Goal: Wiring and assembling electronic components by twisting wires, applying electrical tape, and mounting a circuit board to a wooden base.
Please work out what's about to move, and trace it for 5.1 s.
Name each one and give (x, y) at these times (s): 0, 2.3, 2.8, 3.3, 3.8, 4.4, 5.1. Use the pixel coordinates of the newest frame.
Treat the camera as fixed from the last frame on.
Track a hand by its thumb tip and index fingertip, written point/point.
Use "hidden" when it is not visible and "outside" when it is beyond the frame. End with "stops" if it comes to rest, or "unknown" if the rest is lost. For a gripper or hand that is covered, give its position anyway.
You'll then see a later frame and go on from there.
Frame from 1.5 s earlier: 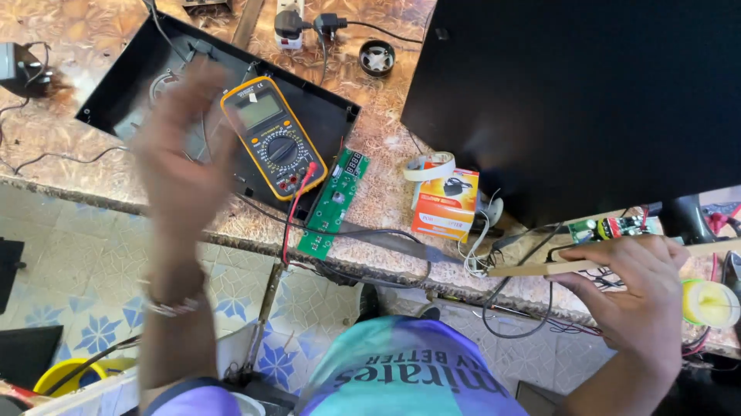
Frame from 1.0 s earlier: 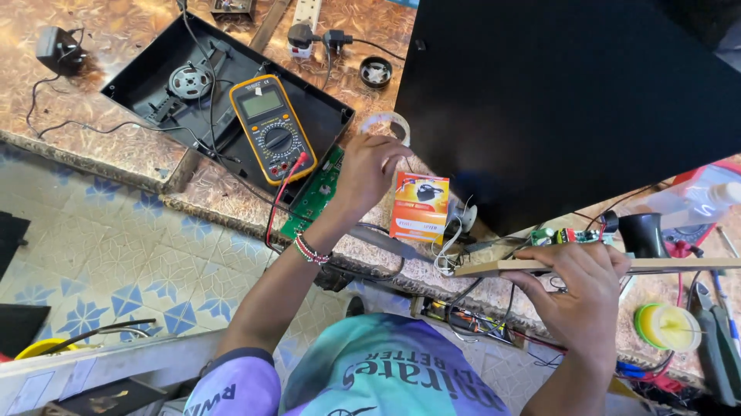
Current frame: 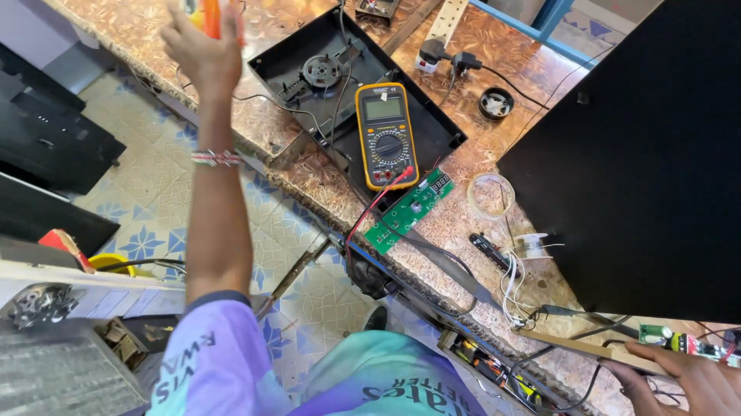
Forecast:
orange cardboard box: (208, 16) hidden hidden hidden (290, 49) hidden hidden
wooden panel with mounted circuit board: (648, 359) outside outside outside (732, 372) outside outside
black power plug: (465, 62) hidden hidden (439, 19) (450, 26) (470, 39) (470, 39)
right hand: (599, 367)/(629, 341) (583, 312)/(681, 332) (600, 311)/(642, 302) (598, 312)/(631, 309) (597, 306)/(626, 302) (676, 384)/(729, 366) outside

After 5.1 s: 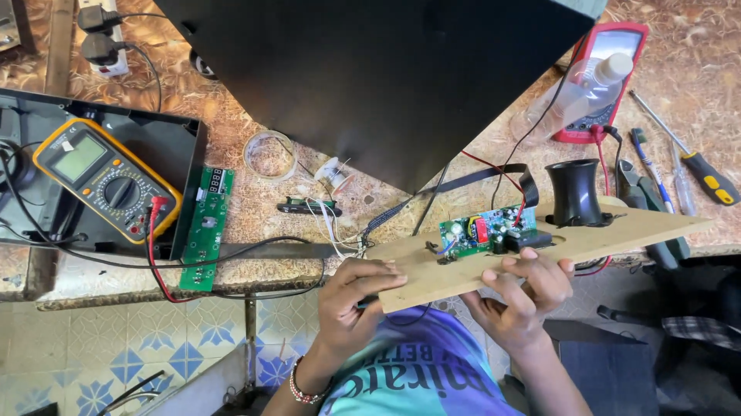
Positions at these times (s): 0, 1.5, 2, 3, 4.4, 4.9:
wooden panel with mounted circuit board: (527, 248) (510, 250) (520, 250) (520, 251) (519, 249) (512, 249)
left hand: (390, 292)/(397, 278) (385, 303)/(377, 283) stops
right hand: (461, 279)/(491, 274) (483, 275)/(506, 280) (479, 282)/(507, 280) (478, 279)/(506, 280) (473, 282)/(505, 279) (478, 277)/(507, 278)

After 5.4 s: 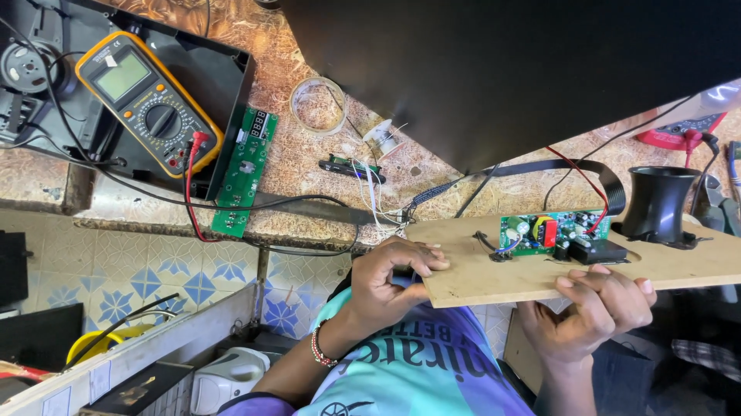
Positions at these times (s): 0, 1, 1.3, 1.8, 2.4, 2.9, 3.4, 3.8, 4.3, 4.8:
wooden panel with mounted circuit board: (585, 261) (544, 254) (545, 255) (544, 254) (544, 253) (542, 252) (566, 251) (588, 245) (604, 243) (593, 248)
left hand: (437, 296)/(426, 269) (387, 245)/(390, 237) (383, 236)/(380, 231) (340, 224)/(343, 223) (321, 221)/(318, 215) (322, 228)/(327, 215) (318, 239)/(307, 215) (433, 264)/(433, 240) (431, 258)/(445, 242) (431, 272)/(449, 261)
right hand: (538, 274)/(569, 287) (515, 276)/(577, 272) (514, 275)/(577, 275) (512, 274)/(575, 272) (515, 275)/(576, 269) (514, 277)/(575, 269) (519, 276)/(576, 266) (629, 297)/(640, 274) (586, 256)/(606, 253) (589, 260)/(577, 261)

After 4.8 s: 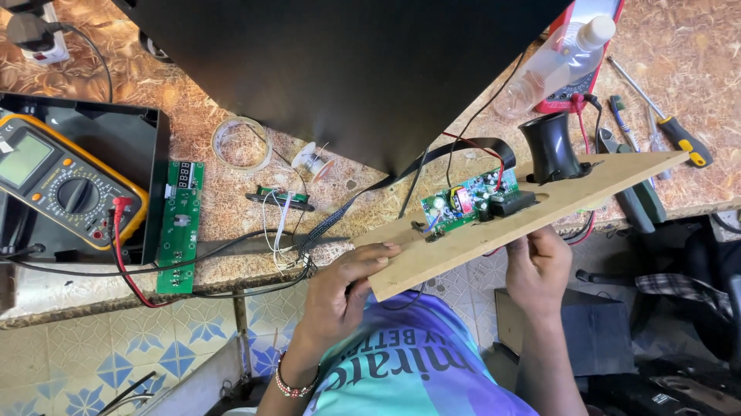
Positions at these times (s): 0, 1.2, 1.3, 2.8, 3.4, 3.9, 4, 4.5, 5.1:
wooden panel with mounted circuit board: (509, 217) (509, 227) (509, 227) (472, 235) stops
left hand: (371, 277)/(385, 263) (377, 283)/(391, 273) (377, 283)/(391, 272) (256, 276)/(268, 259) (271, 217)/(285, 197) (277, 217)/(285, 198) stops
right hand: (516, 229)/(508, 232) (518, 232)/(525, 260) (521, 233)/(530, 262) (502, 258)/(514, 197) (495, 253)/(504, 194) stops

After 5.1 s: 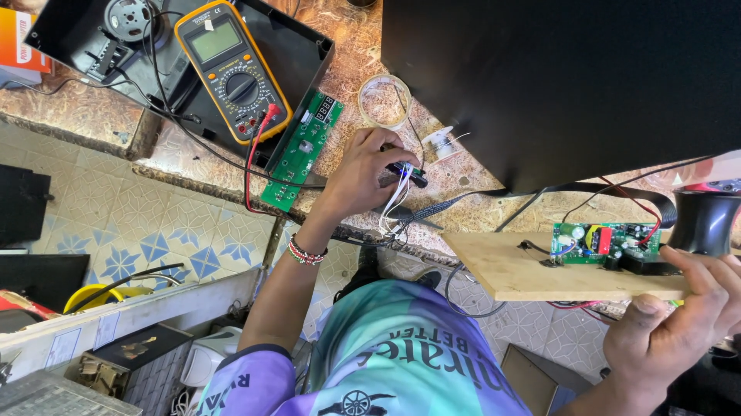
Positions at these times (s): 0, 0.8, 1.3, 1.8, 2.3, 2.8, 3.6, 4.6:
left hand: (400, 181)/(415, 164) (403, 182)/(419, 160) (412, 180)/(420, 161) (411, 182)/(421, 160) (399, 182)/(420, 162) (402, 180)/(420, 161) (411, 179)/(421, 160) (395, 174)/(416, 144)

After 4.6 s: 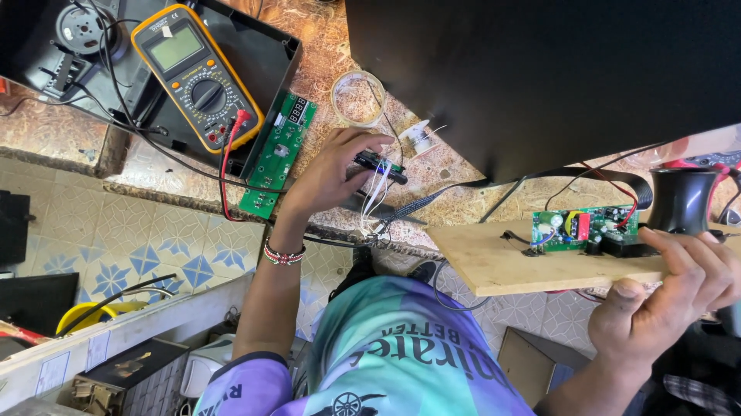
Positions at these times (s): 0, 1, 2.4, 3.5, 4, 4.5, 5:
left hand: (372, 173)/(391, 141) (371, 176)/(389, 142) (378, 180)/(399, 159) (370, 181)/(397, 165) stops

